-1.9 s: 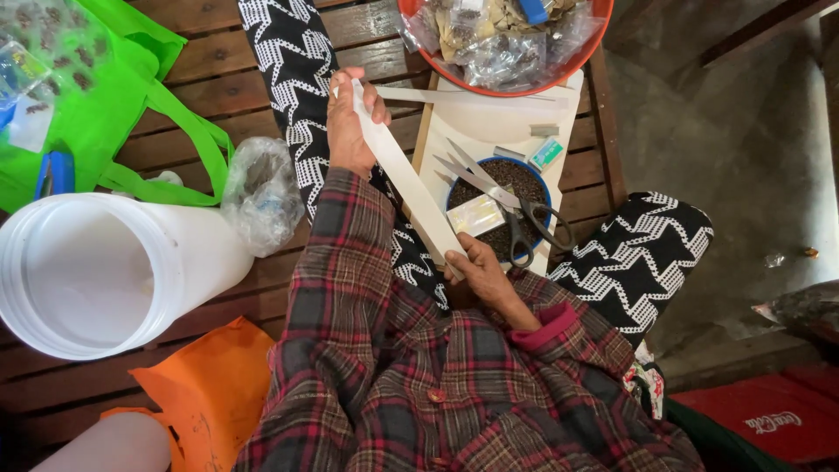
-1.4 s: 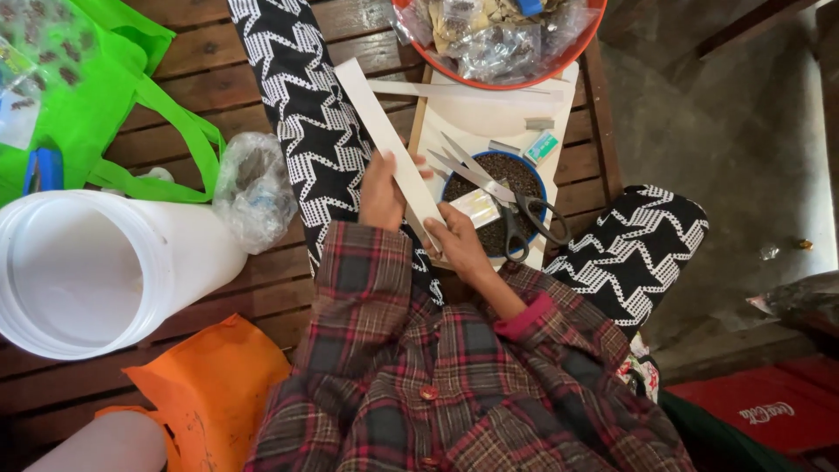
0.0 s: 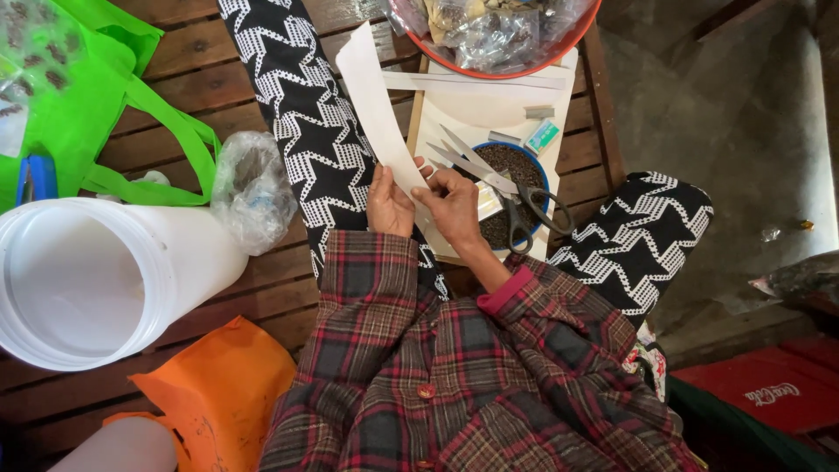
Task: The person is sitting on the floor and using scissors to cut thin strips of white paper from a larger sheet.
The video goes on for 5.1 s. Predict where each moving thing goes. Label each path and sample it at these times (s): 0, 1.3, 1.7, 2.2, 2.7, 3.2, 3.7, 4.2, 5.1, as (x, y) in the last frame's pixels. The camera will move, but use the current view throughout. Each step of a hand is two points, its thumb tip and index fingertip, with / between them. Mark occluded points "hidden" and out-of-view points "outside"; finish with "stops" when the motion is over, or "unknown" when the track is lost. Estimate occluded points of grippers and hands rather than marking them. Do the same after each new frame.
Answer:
black-handled scissors: (506, 187) (506, 187) (506, 187) (506, 187) (506, 187) (517, 191) (514, 189) (539, 194) (519, 229)
single white paper strip: (380, 118) (418, 112) (416, 128) (402, 143) (420, 159) (420, 156) (421, 159) (421, 157) (415, 149)
left hand: (385, 167)/(391, 155) (393, 167)/(362, 139) (409, 168)/(408, 149) (418, 171)/(417, 182) (422, 173)/(422, 182) (421, 173)/(420, 177) (423, 175)/(423, 178) (424, 174)/(425, 176) (420, 171)/(418, 166)
right hand: (411, 193)/(424, 194) (453, 176)/(450, 179) (451, 180)/(448, 188) (435, 220)/(443, 227) (531, 226)/(537, 223) (525, 236)/(540, 201) (522, 234)/(543, 196) (547, 240)/(567, 214) (510, 282)/(495, 264)

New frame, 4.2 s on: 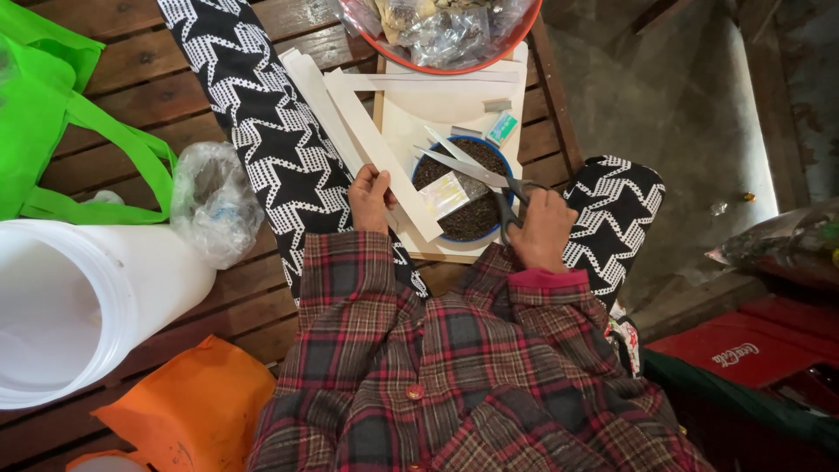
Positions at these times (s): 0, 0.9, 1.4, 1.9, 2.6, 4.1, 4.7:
black-handled scissors: (499, 182) (483, 217) (457, 229) (442, 239) (421, 237) stops
single white paper strip: (380, 156) (374, 149) (358, 132) (334, 109) (355, 123) (361, 127) (361, 127)
left hand: (385, 173)/(386, 175) (381, 170)/(379, 166) (363, 148)/(360, 139) (338, 124)/(334, 115) (355, 139)/(351, 129) (381, 162)/(379, 164) (395, 194)/(395, 200)
right hand: (512, 226)/(528, 199) (480, 270)/(464, 255) (456, 281)/(450, 275) (450, 295)/(447, 287) (429, 289)/(427, 282) (435, 283)/(429, 276) (423, 287)/(421, 279)

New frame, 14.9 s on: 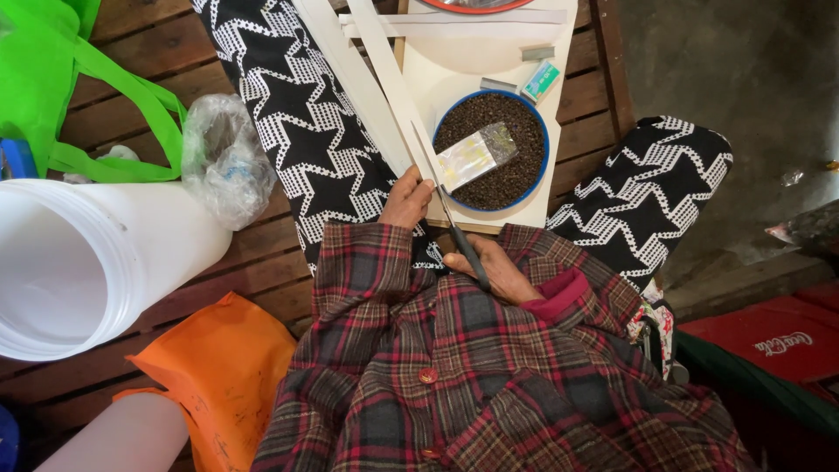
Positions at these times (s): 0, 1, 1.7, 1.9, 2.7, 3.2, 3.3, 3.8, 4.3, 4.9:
single white paper strip: (392, 85) (397, 85) (396, 83) (399, 82) (432, 110) (413, 123) stops
left hand: (430, 182)/(433, 182) (431, 183)/(438, 177) (408, 134)/(408, 144) (411, 135)/(410, 145) (438, 172)/(435, 181) (419, 161)/(415, 166) (420, 161)/(416, 167) (421, 160)/(419, 170) stops
right hand: (447, 260)/(456, 264) (446, 260)/(457, 265) (448, 260)/(460, 264) (449, 257)/(455, 256) (451, 253)/(451, 240) (441, 260)/(453, 248) (444, 258)/(452, 248) (446, 259)/(445, 243) (444, 257)/(442, 240) (445, 256)/(448, 247)

